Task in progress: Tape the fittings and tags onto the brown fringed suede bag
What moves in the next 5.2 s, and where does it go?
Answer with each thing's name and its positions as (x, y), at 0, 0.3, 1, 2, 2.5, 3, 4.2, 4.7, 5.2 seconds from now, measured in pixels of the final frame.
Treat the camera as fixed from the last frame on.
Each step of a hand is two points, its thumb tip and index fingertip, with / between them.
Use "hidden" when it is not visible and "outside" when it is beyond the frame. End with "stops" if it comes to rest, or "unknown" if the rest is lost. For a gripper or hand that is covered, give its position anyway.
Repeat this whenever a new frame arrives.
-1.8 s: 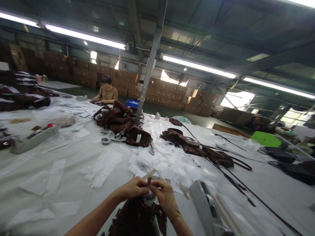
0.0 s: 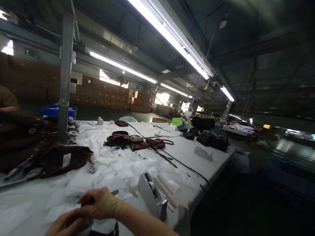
coiled strap wrapped in white tissue: (85, 223) (81, 210) (68, 214) (74, 216) (73, 219) (69, 222) (70, 219) (71, 217) (76, 214)
piece of clear tape: hidden hidden hidden hidden (164, 198) (165, 218) (72, 212) (72, 213) (77, 209)
left hand: (87, 204)/(89, 200) (89, 205)/(86, 209) (69, 203)/(73, 209) (76, 215)/(76, 210) (74, 219)/(73, 213) (73, 217)/(76, 212) (70, 210)/(76, 211) (70, 211)/(77, 208) (74, 212)/(81, 203)
right hand: (79, 206)/(78, 194) (80, 206)/(74, 212) (75, 209)/(71, 203) (162, 188)/(161, 196) (165, 193)/(166, 197) (167, 212)/(168, 217) (72, 211)/(69, 224) (71, 216)/(73, 221) (77, 212)/(82, 206)

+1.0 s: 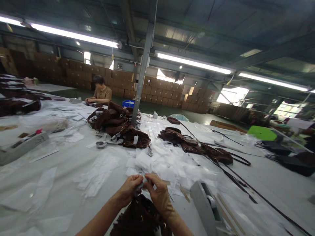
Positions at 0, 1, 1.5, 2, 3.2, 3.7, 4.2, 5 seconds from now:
coiled strap wrapped in white tissue: (143, 184) (145, 187) (143, 188) (142, 189) (144, 188) (144, 187) (147, 187) (145, 191)
piece of clear tape: hidden hidden outside outside (145, 184) (145, 185) (147, 184) hidden
left hand: (144, 176)/(144, 182) (147, 187)/(145, 184) (145, 189)/(143, 184) (145, 188)/(145, 185) (146, 182)/(147, 185) (145, 182)/(147, 183) (147, 185)/(150, 181) (147, 188)/(140, 178)
right hand: (146, 183)/(144, 176) (235, 224)/(230, 232) (242, 235)/outside outside (146, 184)/(143, 191) (145, 186)/(145, 191) (147, 185)/(149, 183) (150, 186)/(153, 175)

